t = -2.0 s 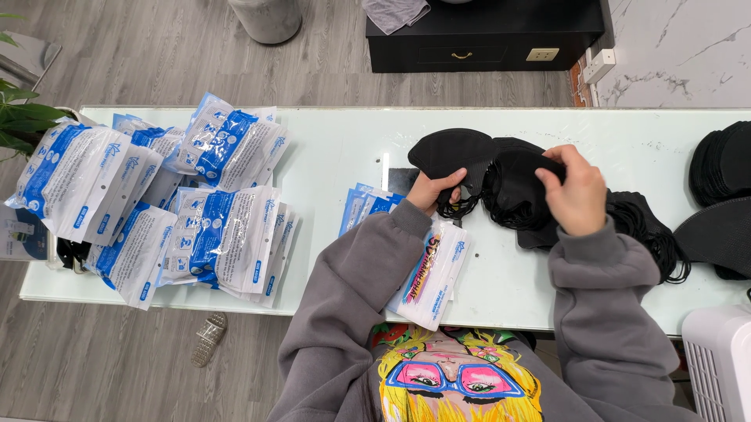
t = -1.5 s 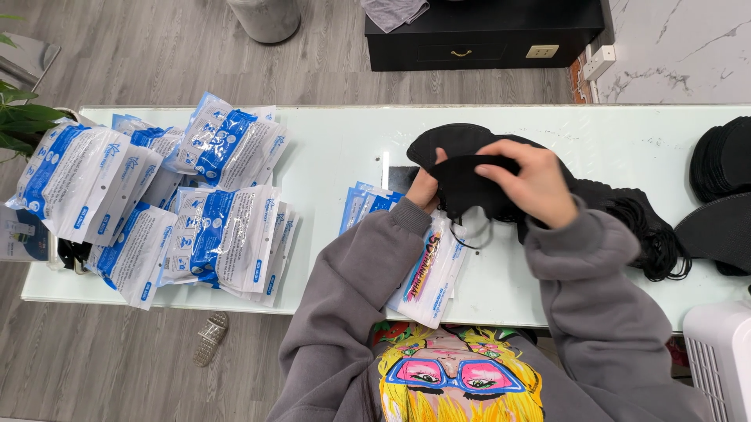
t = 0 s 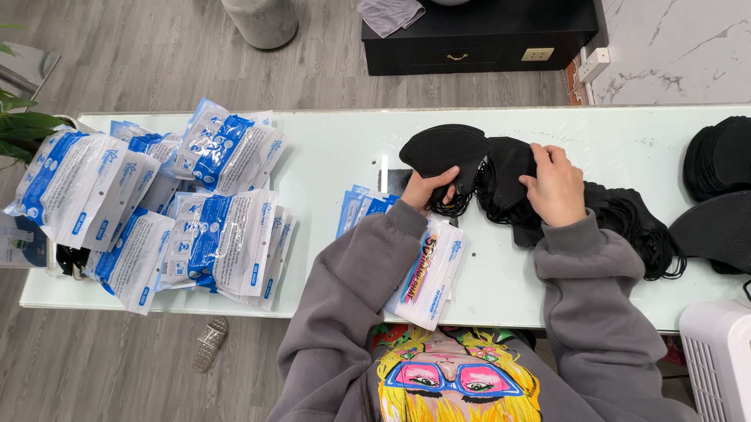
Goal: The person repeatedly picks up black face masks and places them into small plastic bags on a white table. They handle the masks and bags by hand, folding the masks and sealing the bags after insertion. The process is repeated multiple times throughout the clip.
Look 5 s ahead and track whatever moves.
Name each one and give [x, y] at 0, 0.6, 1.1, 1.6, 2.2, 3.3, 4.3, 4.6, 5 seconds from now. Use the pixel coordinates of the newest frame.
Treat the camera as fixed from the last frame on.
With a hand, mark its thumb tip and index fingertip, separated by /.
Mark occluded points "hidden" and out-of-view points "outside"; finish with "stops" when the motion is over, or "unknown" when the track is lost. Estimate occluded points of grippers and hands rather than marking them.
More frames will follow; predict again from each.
black face mask: [514, 171] [514, 170] [532, 168] [510, 155] [457, 166] hidden hidden hidden hidden
black face mask: hidden hidden hidden hidden hidden [516, 173] [465, 178] [460, 168] [458, 167]
left hand: [459, 168]/[457, 159] [457, 167]/[457, 156] [457, 167]/[460, 165] [452, 158]/[454, 167] [443, 163]/[466, 161] [462, 177]/[464, 167] [402, 149]/[452, 148] [420, 157]/[469, 159] [466, 188]/[469, 179]
right hand: [523, 178]/[535, 148] [523, 180]/[532, 148] [552, 158]/[554, 135] [540, 142]/[543, 131] [485, 149]/[480, 136] [525, 185]/[544, 156] [481, 162]/[484, 147] [481, 147]/[490, 143] [467, 161]/[477, 133]

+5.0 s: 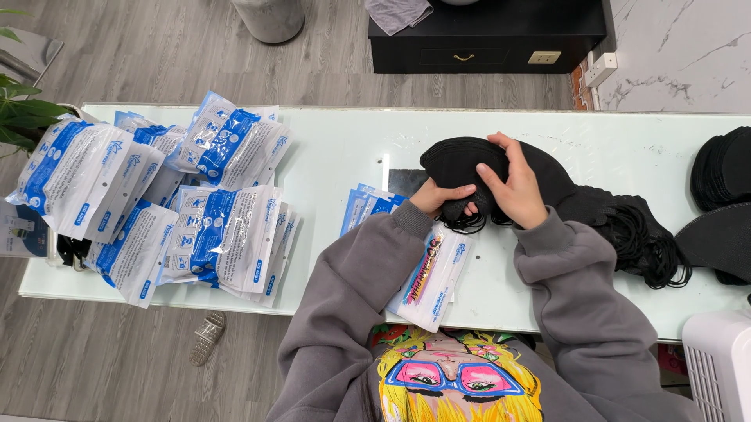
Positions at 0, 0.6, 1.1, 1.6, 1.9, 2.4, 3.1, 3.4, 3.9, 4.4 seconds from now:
stack of black face masks: [465, 164] [461, 160] [460, 159] [453, 155] [449, 146] [466, 165] [459, 159] [457, 157] [453, 155] [450, 152]
black face mask: hidden [528, 175] [528, 176] [550, 165] [490, 180] [472, 171] hidden hidden hidden hidden
black face mask: hidden hidden hidden hidden hidden hidden [525, 176] [525, 176] [524, 179] [537, 163]
left hand: [476, 190]/[478, 181] [479, 180]/[475, 176] [478, 179]/[476, 168] [466, 167]/[467, 159] [443, 151]/[456, 152] [478, 190]/[482, 177] [478, 186]/[473, 185] [477, 183]/[473, 184] [471, 176]/[471, 167] [460, 159]/[466, 155]
right hand: [479, 163]/[490, 135] [533, 185]/[557, 147] [533, 185]/[552, 152] [577, 149]/[587, 139] [508, 158]/[516, 142] [488, 152]/[488, 138] [532, 177]/[553, 146] [529, 187]/[550, 156] [544, 180]/[551, 152] [556, 156]/[565, 139]

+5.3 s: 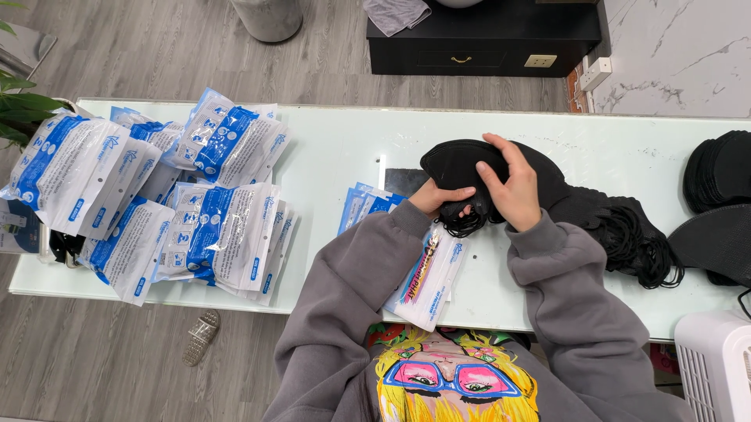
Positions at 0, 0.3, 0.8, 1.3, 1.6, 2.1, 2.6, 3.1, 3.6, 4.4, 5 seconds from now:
stack of black face masks: [464, 166] [459, 162] [457, 159] [457, 159] [456, 157] [450, 149] [463, 165] [456, 157] [454, 155] [451, 153] [461, 156]
black face mask: hidden hidden [519, 174] [520, 174] [525, 177] [505, 177] [469, 171] hidden hidden hidden hidden
black face mask: hidden hidden hidden hidden hidden hidden hidden hidden [520, 176] [548, 162] [470, 170]
left hand: [475, 193]/[479, 183] [474, 185]/[476, 177] [473, 181]/[473, 175] [473, 181]/[473, 176] [473, 177]/[471, 177] [439, 155]/[463, 161] [472, 187]/[483, 175] [472, 183]/[473, 177] [472, 180]/[472, 174] [466, 170]/[466, 162] [418, 149]/[479, 162]
right hand: [481, 162]/[486, 136] [515, 158]/[529, 127] [515, 186]/[543, 153] [516, 189]/[544, 158] [547, 168]/[552, 162] [521, 156]/[528, 145] [485, 152]/[488, 146] [515, 160]/[519, 139] [527, 189]/[549, 162] [576, 150]/[581, 143] [494, 154]/[498, 146]

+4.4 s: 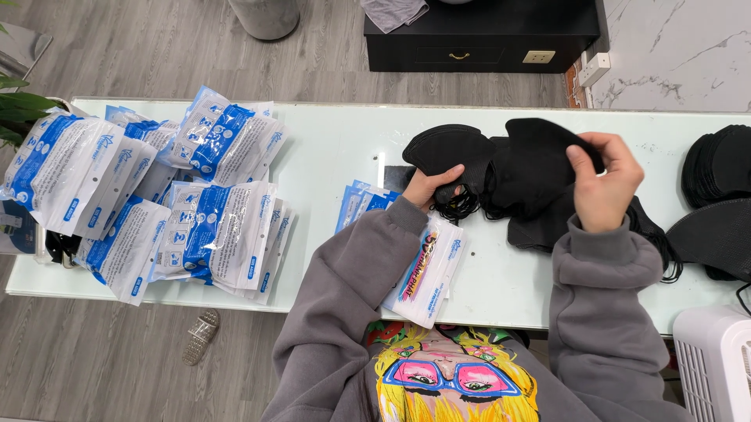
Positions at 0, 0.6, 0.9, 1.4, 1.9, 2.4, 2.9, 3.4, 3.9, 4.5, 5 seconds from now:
stack of black face masks: [448, 151] [458, 154] [459, 163] [454, 158] [450, 153] [447, 150] [441, 149] [453, 150] [452, 159] [446, 149] [439, 143]
black face mask: [547, 159] [468, 168] [465, 168] hidden hidden hidden hidden hidden hidden hidden hidden
black face mask: hidden hidden hidden hidden [514, 170] [513, 175] [511, 172] [464, 179] [457, 164] hidden hidden
left hand: [464, 168]/[464, 160] [415, 147]/[477, 160] [472, 187]/[477, 172] [472, 184]/[472, 175] [467, 175]/[468, 166] [467, 169]/[464, 160] [439, 152]/[450, 149] [423, 153]/[462, 154] [466, 185]/[469, 173] [461, 171]/[460, 155] [456, 164]/[453, 150]
right hand: [575, 147]/[579, 141] [492, 152]/[496, 144] [480, 157]/[479, 139] [497, 150]/[502, 125] [512, 177]/[536, 145] [515, 176]/[535, 157] [509, 159]/[518, 149] [462, 161]/[470, 159] [468, 153]/[476, 136] [510, 183]/[529, 156] [521, 171]/[532, 157]

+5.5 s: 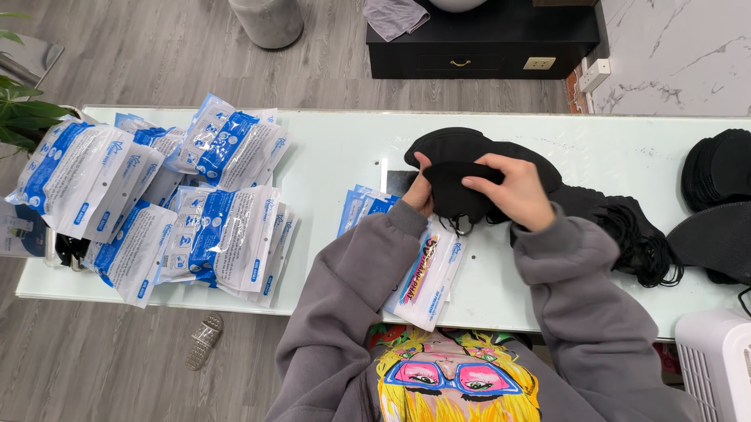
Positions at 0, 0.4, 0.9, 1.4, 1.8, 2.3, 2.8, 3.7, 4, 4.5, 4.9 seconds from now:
black face mask: hidden hidden hidden [515, 175] [513, 175] [527, 165] [459, 183] hidden hidden hidden hidden
black face mask: hidden hidden hidden hidden hidden hidden hidden hidden [518, 174] [558, 152] [475, 183]
left hand: [424, 149]/[457, 148] [427, 159]/[473, 163] [466, 181]/[467, 169] [466, 177]/[466, 168] [463, 172]/[462, 166] [457, 164]/[458, 163] [432, 162]/[461, 159] [463, 173]/[466, 167] [461, 167]/[460, 162] [450, 159]/[453, 160] [425, 144]/[464, 149]
right hand: [466, 179]/[469, 171] [465, 165]/[481, 155] [494, 157]/[506, 137] [519, 195]/[538, 165] [523, 192]/[540, 168] [552, 149]/[557, 144] [477, 165]/[481, 154] [505, 163]/[516, 140] [510, 206]/[536, 170] [576, 149]/[589, 145] [480, 170]/[482, 154]

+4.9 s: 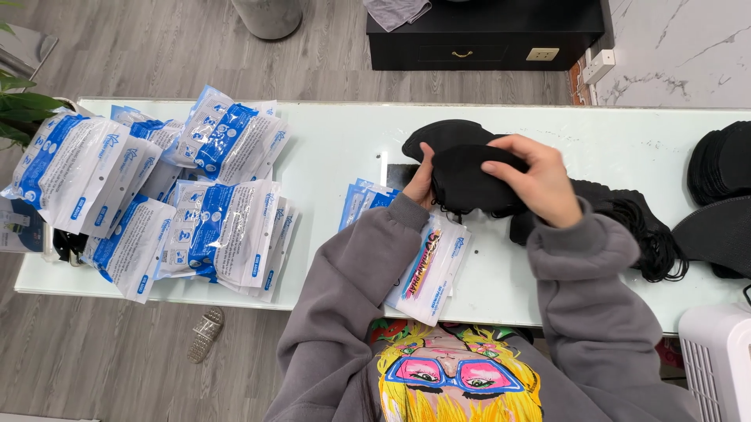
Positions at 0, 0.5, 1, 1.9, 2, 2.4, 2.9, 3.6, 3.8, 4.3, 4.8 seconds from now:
stack of black face masks: [445, 137] [456, 153] [449, 147] [450, 145] [449, 143] [448, 143] [443, 141] [449, 139] [454, 144] [454, 150] [448, 144]
black face mask: [476, 178] [462, 161] hidden hidden hidden hidden hidden hidden hidden hidden hidden
black face mask: hidden hidden hidden [518, 165] [518, 165] [516, 165] [517, 162] [472, 173] [474, 169] hidden hidden
left hand: [426, 139]/[465, 143] [469, 182]/[475, 174] [470, 181]/[469, 164] [472, 182]/[468, 161] [472, 180]/[468, 159] [471, 178]/[466, 157] [466, 172]/[459, 155] [428, 143]/[461, 140] [453, 157]/[470, 149] [474, 185]/[471, 162] [467, 174]/[458, 158]
right hand: [482, 166]/[484, 149] [471, 147]/[479, 124] [498, 141]/[508, 116] [525, 179]/[552, 147] [527, 178]/[552, 147] [529, 172]/[536, 141] [535, 167]/[537, 157] [481, 156]/[483, 142] [480, 150]/[483, 138] [490, 150]/[492, 124] [515, 175]/[535, 145]

